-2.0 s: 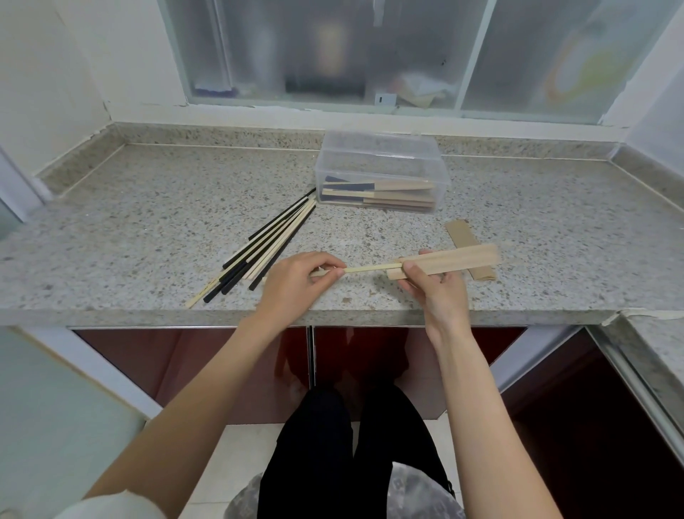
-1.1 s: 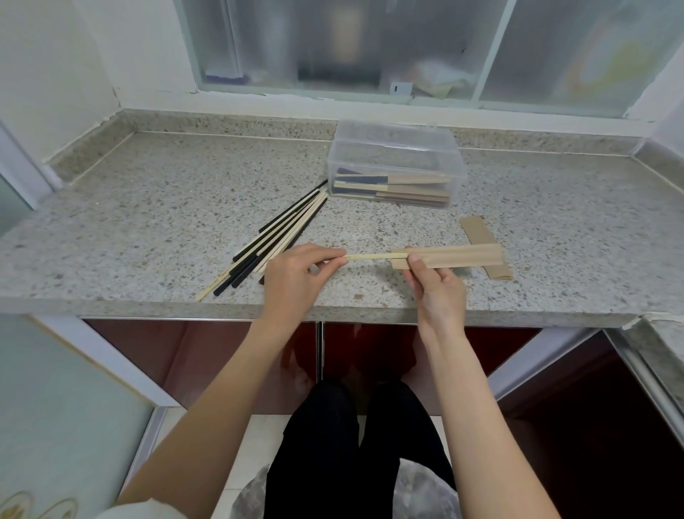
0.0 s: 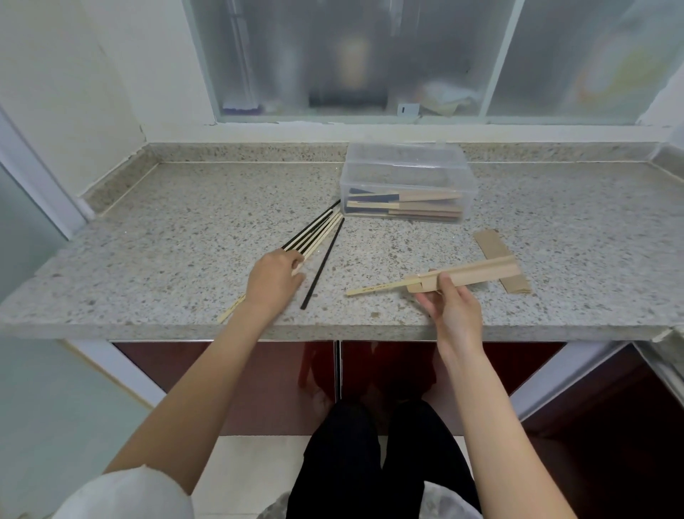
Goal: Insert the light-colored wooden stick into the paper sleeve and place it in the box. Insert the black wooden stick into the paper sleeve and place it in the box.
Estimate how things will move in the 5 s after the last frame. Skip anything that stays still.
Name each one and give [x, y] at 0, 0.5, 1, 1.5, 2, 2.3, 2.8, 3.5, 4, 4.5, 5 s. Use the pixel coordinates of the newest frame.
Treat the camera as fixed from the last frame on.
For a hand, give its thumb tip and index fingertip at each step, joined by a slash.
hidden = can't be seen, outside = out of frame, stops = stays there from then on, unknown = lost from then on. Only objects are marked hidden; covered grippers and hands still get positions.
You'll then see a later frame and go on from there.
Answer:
brown paper sleeve: [464, 275] [459, 278] [487, 277] [534, 291] [525, 284] [508, 282] [527, 296] [478, 274] [436, 173] [426, 194] [426, 194]
light wooden chopstick: [425, 279] [421, 282] [458, 272] [494, 285] [483, 281] [465, 281] [485, 282] [446, 263] [413, 171] [403, 194] [403, 194]
light wooden chopstick: [313, 245] [315, 251] [379, 259] [406, 295] [399, 287] [423, 286] [451, 280] [445, 266] [412, 174] [403, 196] [403, 196]
brown paper sleeve: hidden hidden hidden hidden hidden hidden hidden hidden hidden [497, 256] [481, 263]
left hand: [304, 268]/[302, 256] [287, 270]/[288, 269] [338, 275]/[345, 280] [367, 297]/[371, 300] [355, 286]/[358, 284] [371, 289]/[374, 277] [384, 289]/[363, 245] [365, 249]/[366, 244] [350, 168]/[345, 169] [353, 198]/[348, 197] [338, 264]/[336, 248]
right hand: [442, 274]/[428, 273] [436, 279]/[423, 276] [467, 273]/[456, 265] [515, 286]/[500, 273] [504, 282]/[487, 274] [482, 282]/[468, 273] [502, 288]/[492, 280] [455, 268]/[445, 267] [485, 169]/[484, 168] [482, 203]/[478, 196] [488, 263]/[487, 261]

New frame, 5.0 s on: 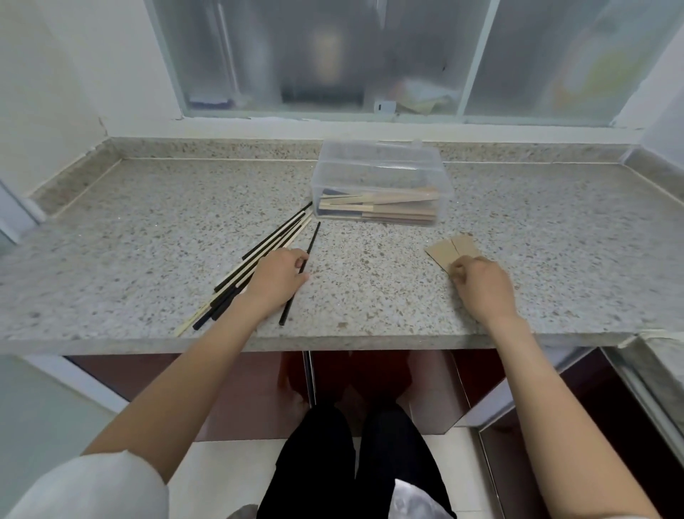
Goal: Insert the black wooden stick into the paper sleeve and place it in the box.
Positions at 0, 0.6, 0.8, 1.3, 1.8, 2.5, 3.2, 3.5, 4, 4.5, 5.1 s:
black chopstick: [301, 271] [301, 280] [323, 241] [349, 281] [343, 308] [340, 308] [340, 308] [334, 307] [329, 307] [346, 315] [348, 316]
brown paper sleeve: [454, 270] [442, 274] [443, 278] [492, 280] [484, 295] [473, 289] [479, 292] [477, 288] [483, 283] [439, 283] [429, 284]
left hand: [307, 271]/[306, 254] [306, 280]/[302, 277] [319, 248]/[323, 242] [335, 273]/[346, 264] [333, 299]/[344, 290] [333, 299]/[344, 290] [333, 302]/[343, 291] [330, 301]/[340, 290] [327, 298]/[334, 290] [344, 307]/[347, 296] [337, 311]/[334, 294]
right hand: [461, 269]/[461, 267] [442, 270]/[445, 264] [443, 269]/[447, 267] [477, 281]/[480, 278] [469, 291]/[475, 273] [465, 284]/[466, 272] [450, 285]/[455, 273] [444, 283]/[447, 270] [434, 284]/[450, 269] [393, 293]/[398, 283] [401, 291]/[396, 292]

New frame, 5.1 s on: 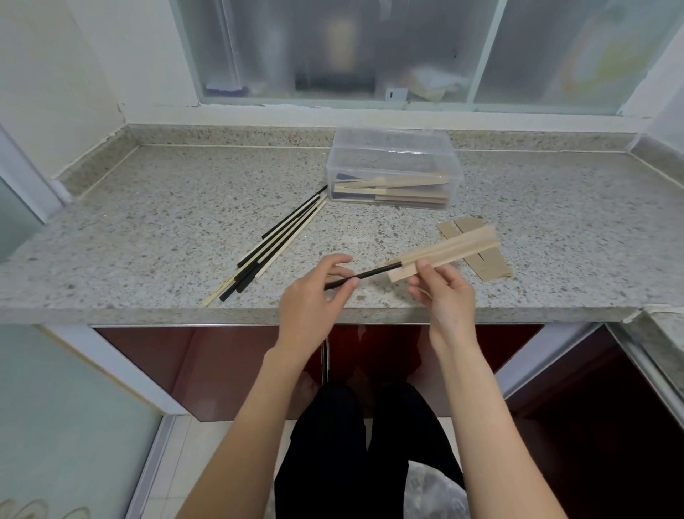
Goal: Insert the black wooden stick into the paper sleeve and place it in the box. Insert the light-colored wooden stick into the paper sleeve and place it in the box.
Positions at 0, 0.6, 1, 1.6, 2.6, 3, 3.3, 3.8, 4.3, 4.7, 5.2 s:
black chopstick: [376, 272] [411, 266] [404, 266] [412, 265] [450, 262] [437, 260] [410, 251] [379, 188] [393, 168] [391, 180] hidden
brown paper sleeve: [445, 253] [449, 261] [440, 262] [449, 265] [490, 260] [477, 267] [450, 262] [412, 195] [417, 164] [414, 183] [414, 183]
black chopstick: hidden [281, 239] [281, 241] [289, 203] [367, 268] [390, 259] [409, 255] [378, 192] [393, 170] [391, 183] hidden
brown paper sleeve: hidden hidden hidden hidden hidden [464, 243] [464, 243] [464, 243] [464, 243] [464, 243] [446, 251]
left hand: [357, 280]/[355, 264] [266, 270]/[255, 253] [259, 268]/[257, 261] [232, 245]/[245, 250] [302, 259]/[312, 272] [311, 252]/[305, 236] [343, 253]/[316, 232] [310, 174]/[303, 174] [346, 164]/[343, 159] [316, 204]/[320, 191] [302, 248]/[302, 243]
right hand: [418, 262]/[413, 262] [424, 267]/[422, 267] [415, 267]/[412, 271] [427, 264]/[425, 263] [467, 261]/[458, 254] [450, 265]/[442, 261] [419, 258]/[413, 256] [452, 202]/[449, 201] [454, 153]/[459, 153] [450, 210]/[448, 205] [443, 250]/[445, 245]

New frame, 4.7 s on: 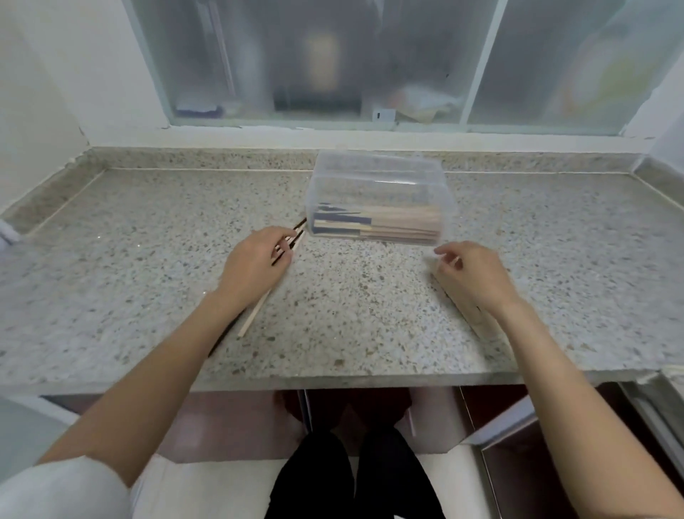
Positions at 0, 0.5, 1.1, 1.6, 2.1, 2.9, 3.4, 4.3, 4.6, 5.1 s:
light wooden chopstick: [271, 282] [275, 288] [309, 287] [363, 340] [357, 353] [356, 355] [352, 354] [350, 355] [358, 355] [376, 354]
brown paper sleeve: [464, 305] [436, 307] [442, 313] [490, 341] [481, 344] [482, 353] [483, 349] [478, 346] [450, 355] [469, 352]
left hand: [288, 249]/[293, 234] [272, 302]/[273, 294] [285, 302]/[294, 304] [320, 346]/[323, 344] [320, 359]/[322, 354] [319, 363]/[324, 352] [313, 356]/[316, 348] [312, 356]/[313, 349] [324, 358]/[327, 350] [320, 356]/[325, 354]
right hand: [441, 256]/[438, 248] [433, 301]/[435, 293] [435, 306]/[435, 310] [487, 332]/[481, 312] [474, 329]/[460, 313] [445, 340]/[452, 321] [441, 340]/[449, 319] [427, 339]/[437, 323] [406, 343]/[414, 330] [422, 344]/[421, 337]

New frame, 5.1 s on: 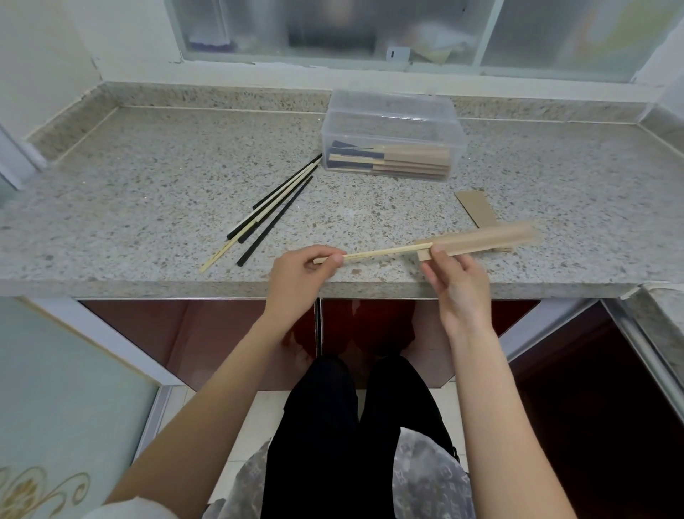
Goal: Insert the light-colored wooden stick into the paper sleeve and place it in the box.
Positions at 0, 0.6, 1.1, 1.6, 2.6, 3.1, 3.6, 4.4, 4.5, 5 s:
light wooden chopstick: [393, 250] [413, 253] [404, 245] [383, 244] [451, 236] [458, 234] [430, 240] [420, 226] [411, 217] [398, 127]
brown paper sleeve: [477, 240] [454, 249] [445, 236] [424, 236] [491, 238] [500, 233] [469, 237] [460, 238] [448, 228] [419, 138]
light wooden chopstick: [258, 218] [258, 218] [258, 218] [248, 213] [354, 246] [359, 245] [388, 249] [418, 231] [410, 221] [398, 131]
left hand: [343, 255]/[348, 252] [347, 251]/[344, 237] [246, 238]/[232, 228] [204, 248]/[210, 245] [291, 251]/[301, 244] [299, 250]/[309, 241] [331, 260]/[327, 244] [343, 221]/[336, 207] [333, 202]/[335, 198] [331, 115]/[330, 115]
right hand: [433, 247]/[432, 241] [413, 255]/[413, 248] [418, 242]/[404, 239] [393, 242]/[385, 236] [462, 243]/[452, 234] [465, 240]/[453, 244] [442, 244]/[428, 243] [428, 238]/[414, 233] [420, 226]/[411, 223] [465, 131]/[466, 126]

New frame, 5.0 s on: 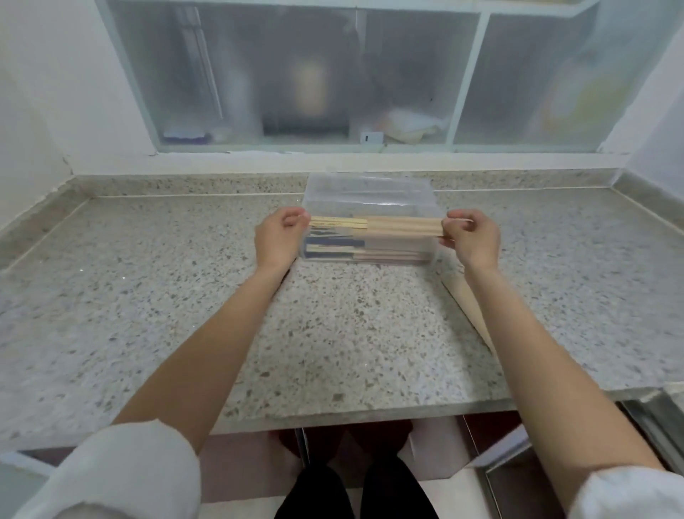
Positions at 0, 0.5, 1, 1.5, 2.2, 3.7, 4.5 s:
light wooden chopstick: [246, 351] [246, 351] [246, 351] [264, 349] [252, 344] [333, 418] [341, 422]
brown paper sleeve: [473, 310] [473, 310] [454, 328] [444, 309] [414, 352] [490, 333] [499, 339]
left hand: [305, 213]/[304, 212] [283, 263]/[285, 250] [280, 335]/[282, 320] [271, 334]/[262, 326] [253, 337]/[253, 337] [296, 364]/[300, 356] [293, 368]/[297, 355]
right hand: [447, 222]/[447, 217] [460, 268]/[454, 260] [462, 324]/[454, 317] [460, 314]/[452, 294] [412, 357]/[428, 338] [437, 338]/[448, 323] [451, 341]/[442, 339]

